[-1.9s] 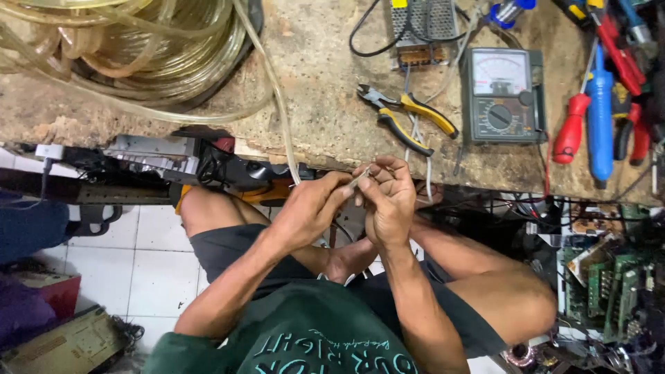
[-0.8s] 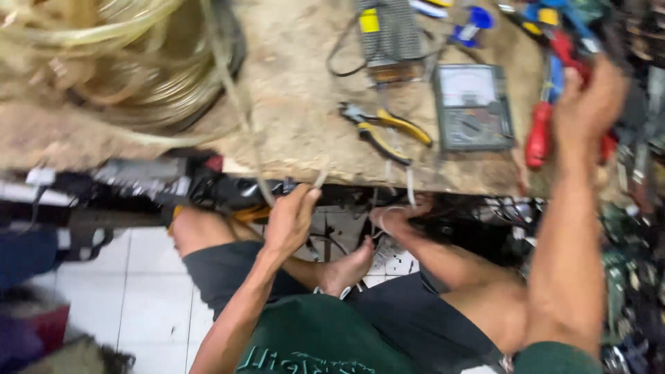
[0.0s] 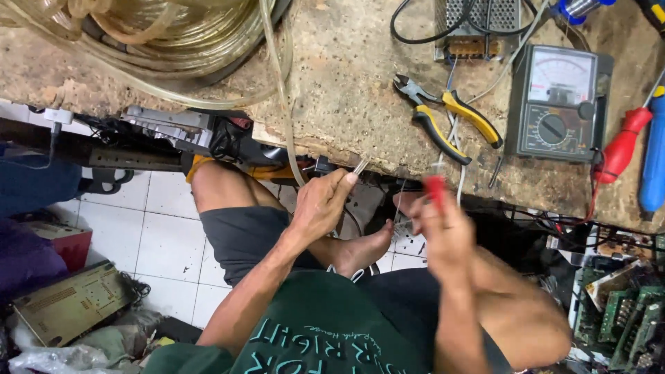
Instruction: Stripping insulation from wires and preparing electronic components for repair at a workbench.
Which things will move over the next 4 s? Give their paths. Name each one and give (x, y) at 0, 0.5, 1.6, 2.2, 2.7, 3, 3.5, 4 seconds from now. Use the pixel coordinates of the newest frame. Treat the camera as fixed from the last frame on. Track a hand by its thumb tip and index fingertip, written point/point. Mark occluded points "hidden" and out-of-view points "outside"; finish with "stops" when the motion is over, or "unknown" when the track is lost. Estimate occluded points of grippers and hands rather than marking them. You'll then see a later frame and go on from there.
red utility knife: (435, 193) (394, 193) (383, 199) (385, 188) (386, 181) (390, 180) (387, 181) (382, 177)
left hand: (351, 178)/(348, 195) (354, 171)/(347, 198) (358, 173)/(347, 195) (355, 174)/(345, 200) (356, 169)/(351, 196) (362, 178)/(347, 168) (358, 168)/(360, 172) (360, 173)/(361, 174)
right hand: (426, 204)/(421, 184) (387, 205)/(392, 190) (385, 202)/(394, 181) (385, 202)/(391, 181) (385, 198)/(388, 173) (385, 198)/(389, 173) (384, 201)/(389, 176) (378, 195)/(385, 174)

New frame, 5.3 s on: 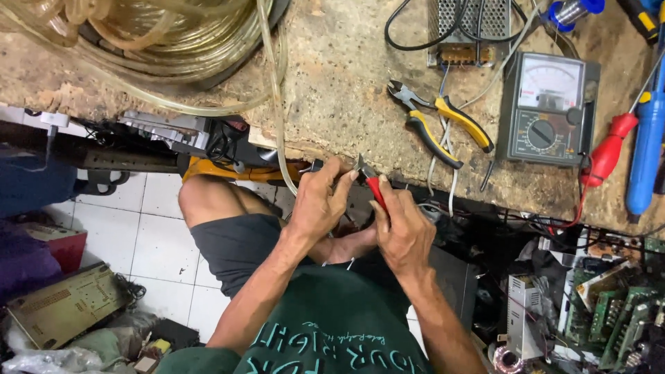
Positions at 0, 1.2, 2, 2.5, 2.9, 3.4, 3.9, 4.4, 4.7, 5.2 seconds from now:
red utility knife: (374, 187) (386, 163) (385, 149) (374, 209) (370, 201) (366, 194) (367, 195) (371, 201) stops
left hand: (352, 175)/(353, 176) (353, 177)/(352, 178) (340, 182)/(341, 178) (342, 180)/(343, 179) stops
right hand: (372, 204)/(379, 180) (367, 168)/(387, 148) (385, 166)/(396, 148) (369, 217)/(381, 195) (368, 212)/(376, 191) (363, 207)/(373, 184) (361, 208)/(375, 184) (368, 212)/(377, 189) stops

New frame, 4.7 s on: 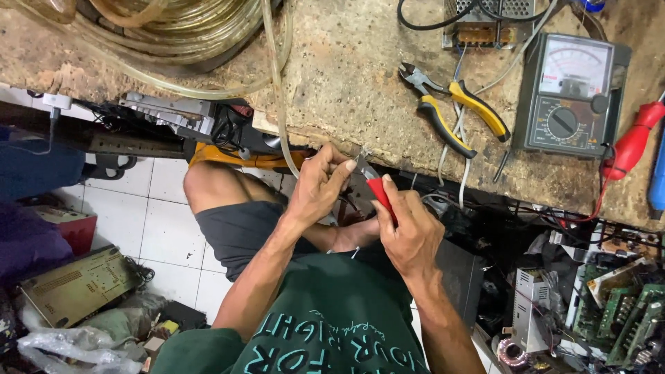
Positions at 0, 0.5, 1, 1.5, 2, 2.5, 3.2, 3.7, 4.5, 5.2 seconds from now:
clear plastic-sheathed cable: (357, 159) (358, 158) (358, 158) (359, 157) (361, 165) (359, 180) (361, 187) (360, 186) (350, 190) (350, 175)
red utility knife: (377, 190) (378, 188) (376, 185) (378, 187) (401, 158) (390, 143) (369, 162) (406, 149) (395, 165) (401, 155)
left hand: (351, 164)/(351, 170) (351, 164)/(351, 168) (352, 164)/(352, 170) (351, 162)/(350, 169) (352, 172)/(355, 175) (348, 185)/(356, 185) (354, 193)/(359, 190) (347, 191)/(357, 187) (338, 190)/(350, 188) (336, 178)/(349, 181)
right hand: (373, 202)/(384, 179) (374, 202)/(385, 178) (374, 199)/(383, 177) (373, 201)/(383, 175) (368, 168)/(388, 142) (375, 167)/(384, 145) (374, 183)/(377, 159) (390, 173)/(398, 153) (363, 188)/(386, 164) (365, 173)/(390, 150)

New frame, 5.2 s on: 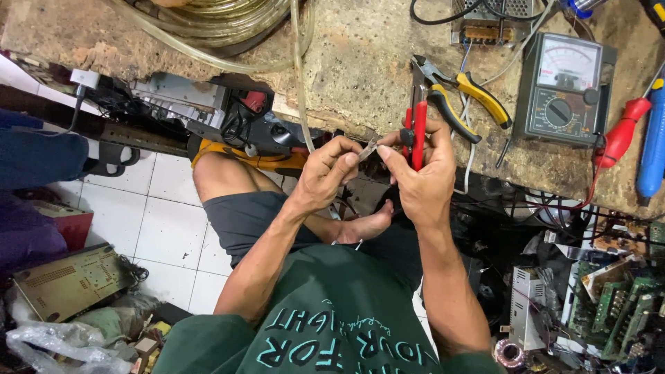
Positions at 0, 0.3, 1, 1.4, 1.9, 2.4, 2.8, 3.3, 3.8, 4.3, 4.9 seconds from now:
clear plastic-sheathed cable: (367, 151) (366, 146) (374, 137) (375, 144) (372, 142) (370, 142) (368, 141) (370, 139) (373, 139) (371, 141) (374, 135)
red utility knife: (417, 130) (415, 123) (394, 173) (395, 173) (392, 172) (386, 167) (384, 164) (388, 172) (400, 169) (388, 172) (385, 173)
left hand: (353, 155)/(364, 158) (353, 146)/(365, 151) (367, 140)/(371, 154) (371, 151)/(376, 151) (365, 149)/(375, 152) (364, 148)/(372, 161) (363, 143)/(367, 161) (363, 145)/(370, 160) (367, 144)/(370, 160) (363, 146)/(369, 159) (369, 141)/(366, 165)
right hand: (382, 147)/(405, 126) (380, 142)/(407, 118) (384, 182)/(396, 162) (388, 182)/(402, 162) (387, 183)/(401, 164) (380, 175)/(396, 157) (377, 173)/(394, 155) (376, 178)/(391, 161) (390, 173)/(405, 156) (378, 177)/(392, 163) (375, 178)/(388, 163)

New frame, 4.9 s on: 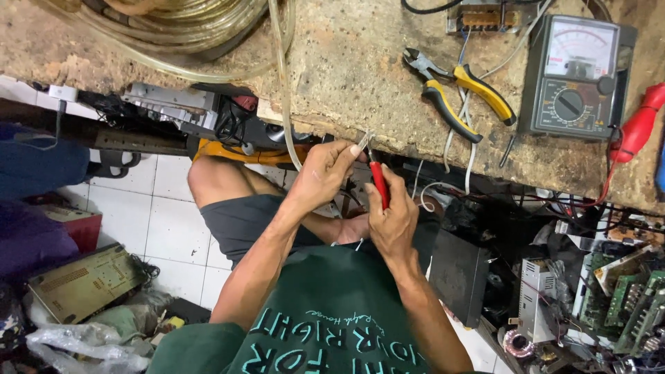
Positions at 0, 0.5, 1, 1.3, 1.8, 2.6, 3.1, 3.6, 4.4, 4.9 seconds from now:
red utility knife: (378, 179) (375, 167) (381, 178) (382, 173) (384, 149) (387, 181) (381, 172) (377, 174) (383, 174) (421, 165)
left hand: (358, 147)/(355, 173) (357, 149)/(354, 173) (353, 150)/(357, 171) (353, 150)/(358, 167) (360, 159)/(368, 166) (357, 153)/(364, 167) (358, 151)/(362, 168) (360, 149)/(356, 177) (360, 150)/(356, 178) (360, 153)/(366, 173)
right hand: (367, 185)/(381, 168) (367, 178)/(381, 163) (371, 186)/(384, 167) (377, 187)/(393, 165) (379, 162)/(396, 145) (378, 191)/(392, 172) (377, 185)/(394, 167) (369, 182)/(386, 166) (378, 186)/(395, 168) (411, 175)/(411, 164)

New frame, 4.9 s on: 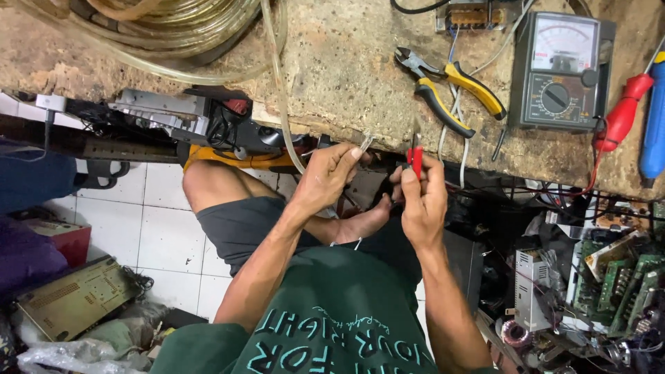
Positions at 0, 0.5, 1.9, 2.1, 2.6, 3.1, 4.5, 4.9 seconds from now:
clear plastic-sheathed cable: (364, 145) (350, 164) (347, 190) (347, 196) (363, 182) (366, 183) (378, 160) (372, 150)
red utility knife: (416, 160) (403, 142) (409, 178) (409, 189) (431, 161) (429, 145) (428, 151) (403, 179)
left hand: (356, 150)/(362, 170) (338, 168)/(355, 181) (337, 193)/(355, 189) (337, 199)/(354, 195) (355, 192)/(363, 178) (362, 178)/(378, 196) (371, 171)/(351, 176) (366, 161)/(348, 168)
right hand: (407, 170)/(406, 159) (362, 158)/(375, 143) (360, 191)/(376, 172) (358, 198)/(377, 180) (373, 176)/(396, 156) (386, 168)/(403, 142) (389, 163)/(410, 144) (396, 190)/(408, 164)

